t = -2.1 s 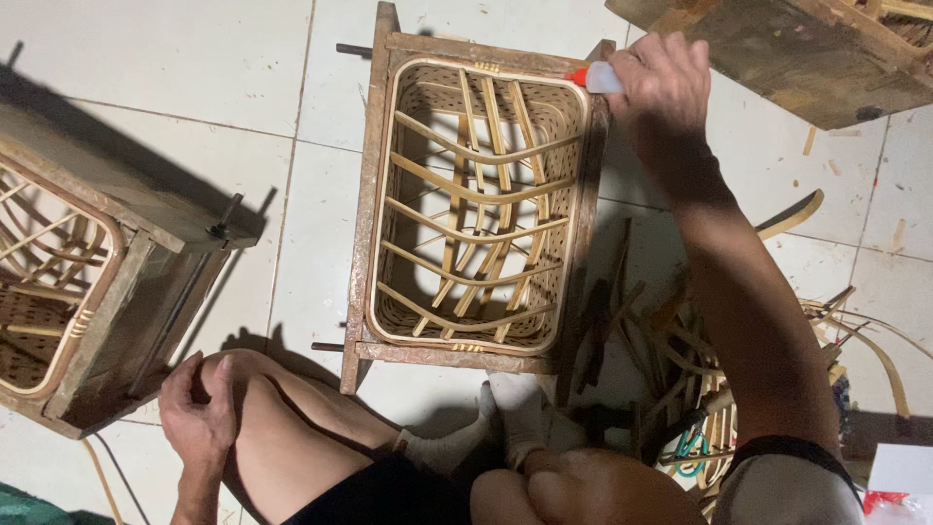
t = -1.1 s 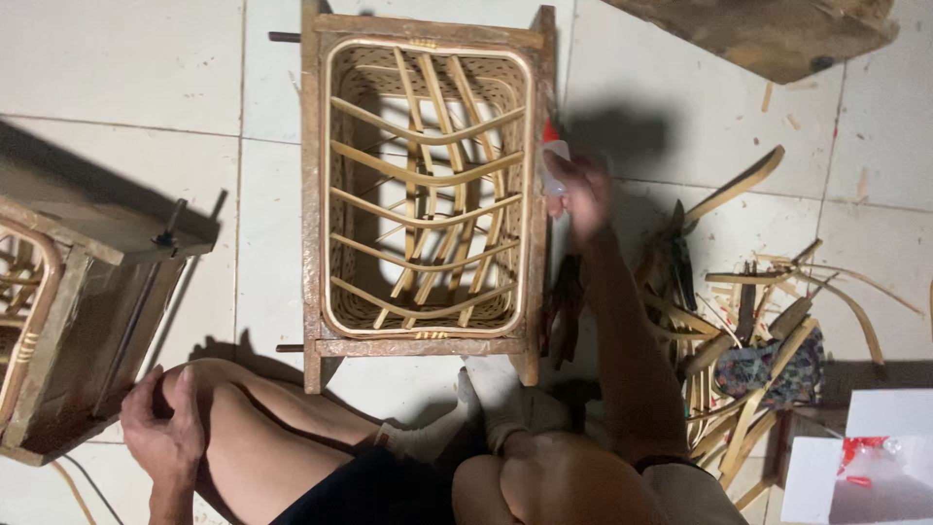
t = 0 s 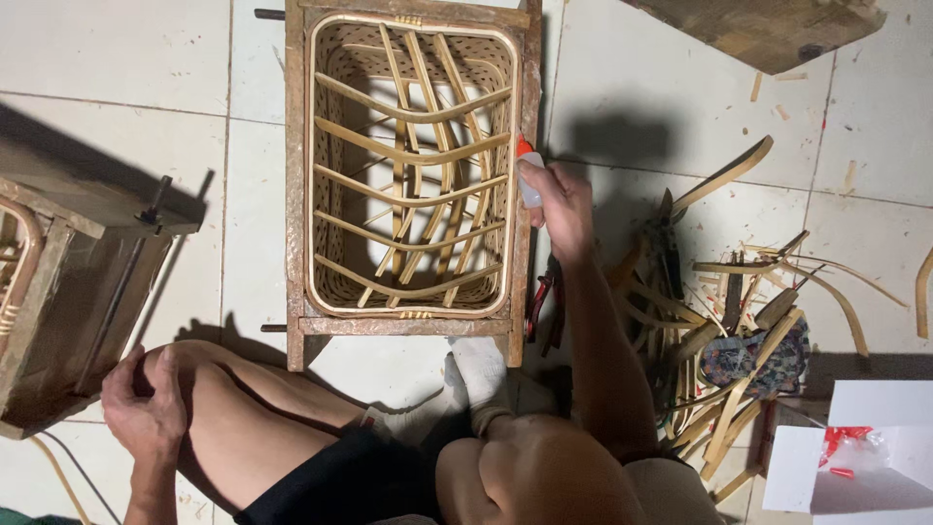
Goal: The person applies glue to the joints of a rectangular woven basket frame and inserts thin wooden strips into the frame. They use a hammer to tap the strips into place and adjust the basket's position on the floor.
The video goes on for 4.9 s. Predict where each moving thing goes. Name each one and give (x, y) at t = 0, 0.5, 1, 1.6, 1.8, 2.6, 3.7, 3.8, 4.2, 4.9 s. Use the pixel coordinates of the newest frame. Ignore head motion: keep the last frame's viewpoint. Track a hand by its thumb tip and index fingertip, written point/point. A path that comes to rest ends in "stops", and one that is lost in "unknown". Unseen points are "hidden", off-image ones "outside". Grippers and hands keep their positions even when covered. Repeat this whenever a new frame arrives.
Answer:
small glue bottle with red nozzle: (529, 172) (529, 216) (521, 227) (523, 245) (526, 259) (517, 338) (524, 305) (522, 304) (514, 321) (487, 320)
left hand: (170, 358)/(145, 356) (172, 358)/(145, 355) (168, 355)/(142, 357) (317, 364)/(279, 342) (324, 349)/(292, 326) (319, 357)/(287, 335) (447, 323)/(452, 329) (447, 323)/(451, 329) (439, 324)/(444, 331) (427, 322)/(432, 328)
right hand: (526, 166)/(528, 190) (525, 217)/(520, 228) (520, 225)/(518, 240) (520, 241)/(518, 255) (523, 261)/(523, 278) (514, 346)/(516, 354) (536, 319)/(532, 291) (537, 320)/(529, 291) (516, 333)/(519, 307) (495, 332)/(493, 306)

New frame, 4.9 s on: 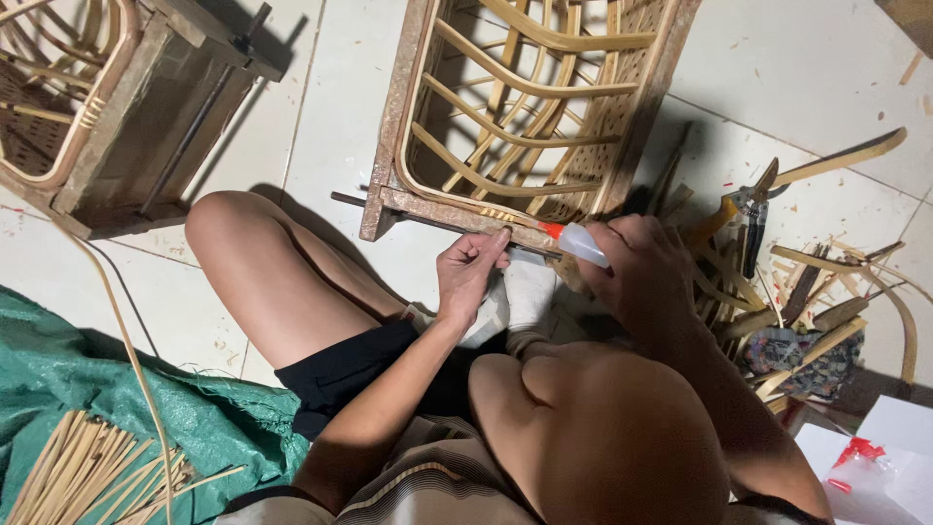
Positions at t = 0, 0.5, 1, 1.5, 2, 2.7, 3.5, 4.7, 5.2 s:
small glue bottle with red nozzle: (579, 244) (553, 233) (537, 227) (512, 219) (498, 143) (423, 84) (445, 7) outside outside
left hand: (501, 237)/(503, 246) (489, 234)/(492, 243) (485, 234)/(488, 241) (473, 229)/(477, 237) (453, 223)/(462, 238) (456, 223)/(461, 240) (454, 223)/(458, 239) (461, 226)/(462, 233) (459, 225)/(460, 230)
right hand: (583, 259)/(591, 230) (560, 254)/(565, 220) (544, 245)/(546, 212) (522, 233)/(519, 207) (505, 169)/(501, 128) (437, 59)/(420, 58) outside outside outside

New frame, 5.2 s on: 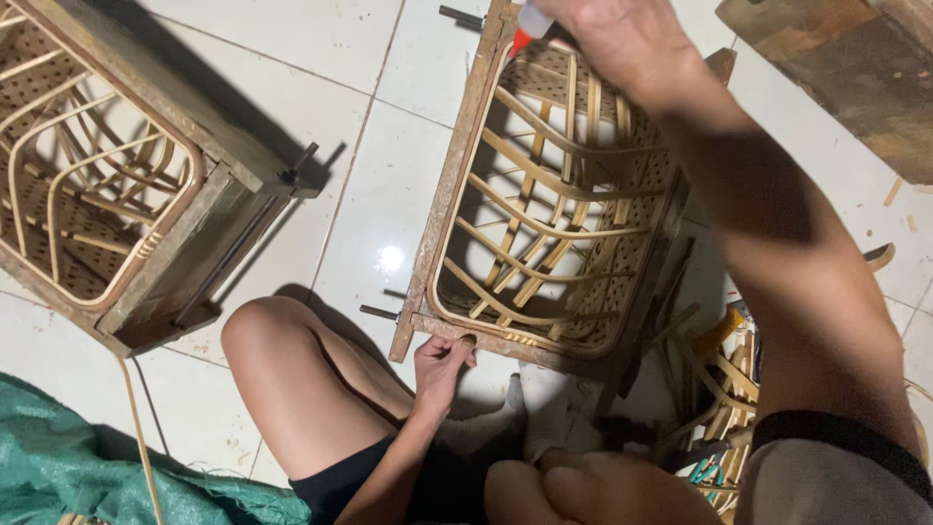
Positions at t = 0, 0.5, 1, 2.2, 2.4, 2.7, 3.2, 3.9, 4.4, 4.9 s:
small glue bottle with red nozzle: (534, 20) outside (607, 32) (686, 58) (684, 60) (725, 64) (730, 74) (736, 136) (685, 183) (679, 227)
left hand: (469, 342)/(470, 345) (471, 338)/(473, 341) (467, 331)/(469, 337) (464, 327)/(469, 330) (464, 326)/(469, 330) (461, 325)/(467, 330) (459, 326)/(465, 334) (456, 322)/(465, 330) stops
right hand: (558, 12)/(541, 4) outside (638, 44)/(632, 7) (716, 71)/(714, 43) (716, 79)/(714, 50) (747, 71)/(752, 50) (756, 79)/(756, 58) (720, 163)/(721, 161) (692, 187)/(671, 195) (688, 226)/(670, 229)

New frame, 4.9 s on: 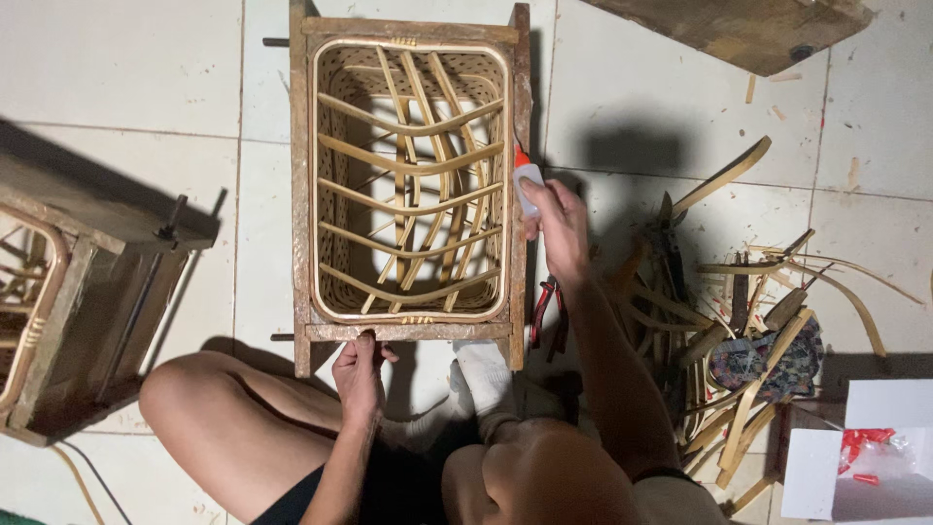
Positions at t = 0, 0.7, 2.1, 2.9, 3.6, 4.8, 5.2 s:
small glue bottle with red nozzle: (526, 185) (521, 238) (518, 347) (521, 336) (509, 327) (422, 325) (425, 319)
left hand: (364, 335)/(381, 341) (363, 340)/(378, 346) (364, 343)/(381, 355) (434, 345)/(439, 355) (426, 346)/(430, 357) (331, 378)/(328, 382) (304, 351)/(253, 326)
right hand: (528, 182)/(524, 190) (521, 240)/(516, 249) (519, 353)/(519, 364) (529, 347)/(526, 321) (521, 344)/(513, 312) (440, 338)/(428, 313) (438, 330)/(426, 306)

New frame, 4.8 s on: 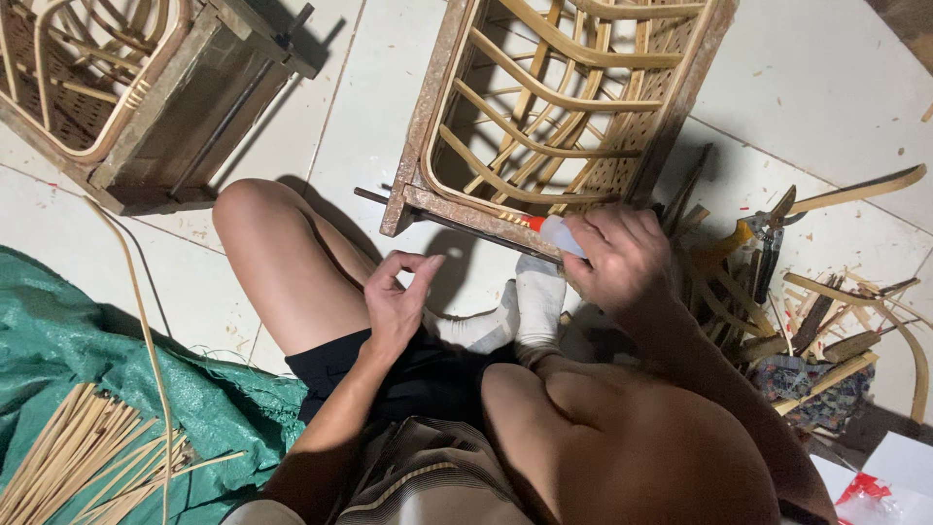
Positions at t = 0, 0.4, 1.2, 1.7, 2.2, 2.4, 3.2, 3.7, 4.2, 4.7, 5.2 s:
small glue bottle with red nozzle: (558, 233) (567, 228) (685, 203) outside outside outside outside outside (695, 69) (699, 54) (688, 85)
woven basket in wooden mold: (561, 90) (561, 90) (573, 36) (567, 13) (558, 16) (559, 15) (572, 17) (582, 15) (577, 14) (584, 7) (593, 10)
left hand: (434, 261)/(426, 264) (415, 225)/(374, 183) (397, 136)/(388, 101) (393, 148)/(384, 106) (396, 156)/(385, 114) (398, 156)/(388, 112) (395, 157)/(382, 119) (396, 157)/(385, 118) (389, 154)/(378, 121) stops
right hand: (570, 253)/(573, 222) (573, 244)/(578, 214) (666, 224)/(691, 198) outside outside outside outside outside (703, 76)/(682, 79) (709, 51)/(684, 65) (698, 80)/(674, 84)

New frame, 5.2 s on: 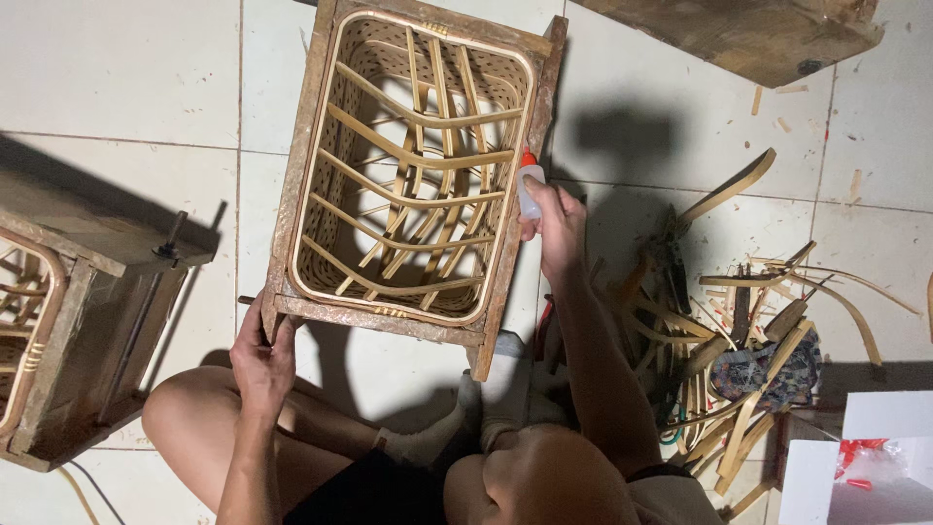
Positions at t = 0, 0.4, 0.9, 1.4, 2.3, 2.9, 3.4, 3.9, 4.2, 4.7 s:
small glue bottle with red nozzle: (531, 187) (520, 204) (518, 231) (515, 236) (372, 160) (280, 137) (324, 76) (634, 114) (620, 157) (630, 159)
woven basket in wooden mold: (415, 168) (408, 171) (412, 171) (412, 174) (369, 163) (369, 163) (369, 163) (369, 163) (369, 163) (384, 145)
left hand: (289, 318)/(271, 288) (289, 317)/(273, 289) (290, 316)/(272, 286) (287, 315)/(272, 284) (191, 390)/(147, 382) (189, 382)/(157, 372) (191, 387)/(162, 378) (139, 407)/(101, 405) (10, 461)/outside (15, 353)/outside
right hand: (534, 184)/(521, 187) (520, 201)/(511, 212) (520, 227)/(510, 233) (516, 230)/(507, 238) (407, 149)/(397, 123) (315, 103)/(299, 105) (367, 56)/(333, 43) (610, 117)/(632, 103) (603, 166)/(627, 153) (552, 269)/(553, 252)

